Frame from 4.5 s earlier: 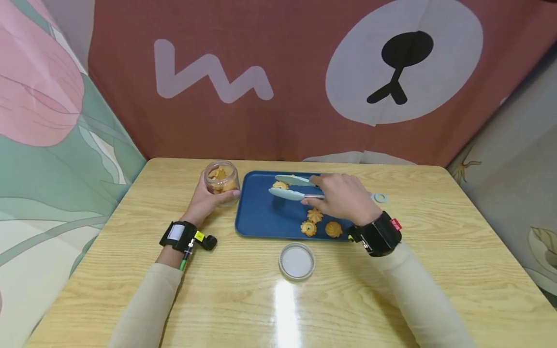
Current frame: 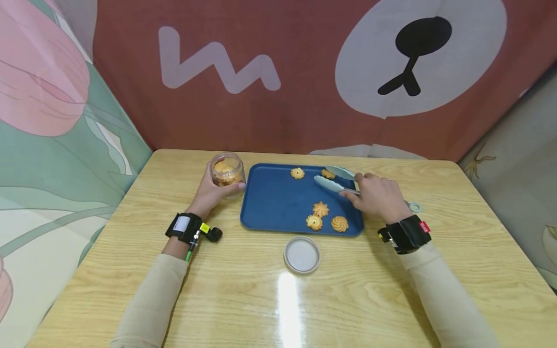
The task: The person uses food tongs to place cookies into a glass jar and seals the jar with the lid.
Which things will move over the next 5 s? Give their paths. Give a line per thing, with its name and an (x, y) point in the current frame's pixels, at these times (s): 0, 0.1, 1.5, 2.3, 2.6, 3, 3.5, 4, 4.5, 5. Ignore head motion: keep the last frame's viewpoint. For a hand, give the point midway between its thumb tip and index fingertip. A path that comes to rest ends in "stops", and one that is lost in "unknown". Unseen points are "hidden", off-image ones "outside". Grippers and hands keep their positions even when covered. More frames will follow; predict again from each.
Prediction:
light blue food tongs: (358, 189) (358, 188) (338, 173) (277, 166) (266, 166) (266, 167) (284, 164) (318, 170) (331, 175) (333, 178)
golden brown cookie: (328, 173) (328, 173) (296, 158) (234, 155) (226, 156) (224, 166) stops
right hand: (353, 190) (354, 189) (326, 174) (266, 168) (256, 168) (258, 168) (276, 164) (308, 167) (324, 178) (325, 182)

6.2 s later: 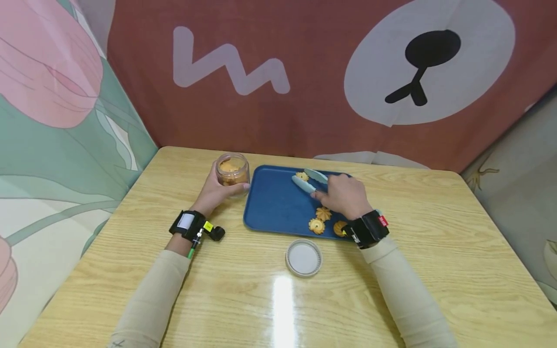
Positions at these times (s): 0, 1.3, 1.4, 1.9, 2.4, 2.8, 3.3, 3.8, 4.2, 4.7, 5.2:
light blue food tongs: (329, 192) (307, 172) (302, 170) (276, 168) (272, 167) (273, 167) (296, 167) (339, 185) (360, 207) (369, 223) (369, 225)
pale flower cookie with dark center: (302, 176) (267, 153) (262, 152) (236, 155) (232, 157) (230, 166) stops
right hand: (326, 198) (297, 172) (292, 170) (268, 171) (265, 173) (266, 172) (286, 170) (327, 183) (347, 204) (357, 223) (356, 225)

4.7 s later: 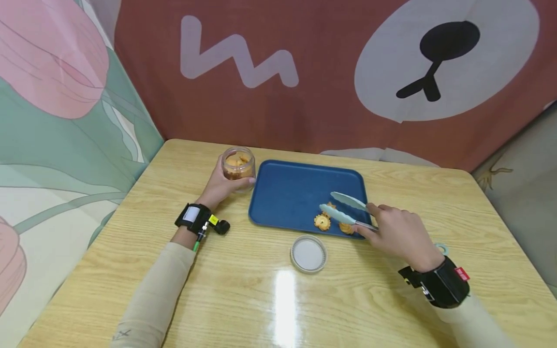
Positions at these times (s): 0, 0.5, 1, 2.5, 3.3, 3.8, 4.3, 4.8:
light blue food tongs: (376, 220) (376, 223) (372, 215) (293, 166) (275, 161) (283, 159) (301, 163) (343, 186)
orange star-shaped cookie: (330, 208) (330, 208) (326, 200) (249, 153) (235, 158) stops
right hand: (364, 221) (363, 223) (359, 217) (280, 167) (265, 165) (273, 165) (289, 165) (329, 184)

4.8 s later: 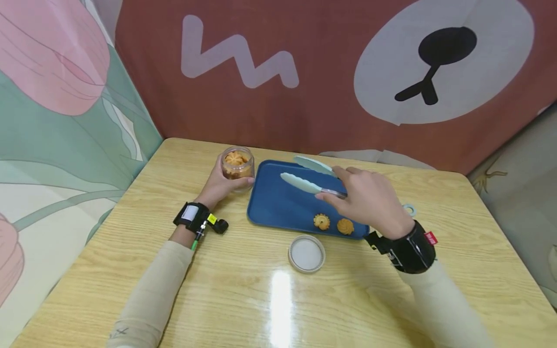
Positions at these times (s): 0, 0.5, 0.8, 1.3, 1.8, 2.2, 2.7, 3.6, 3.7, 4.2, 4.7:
light blue food tongs: (341, 187) (365, 217) (368, 222) (372, 224) (371, 224) (370, 223) (363, 217) (340, 192) (335, 188) (307, 166) (288, 157)
pale flower cookie with dark center: (321, 221) (321, 221) (321, 221) (321, 221) (321, 221) (321, 220) (313, 214) (289, 187) (284, 183) (257, 161) (242, 154)
right hand: (327, 185) (350, 216) (355, 224) (357, 227) (356, 228) (355, 227) (348, 221) (325, 195) (320, 192) (292, 169) (273, 161)

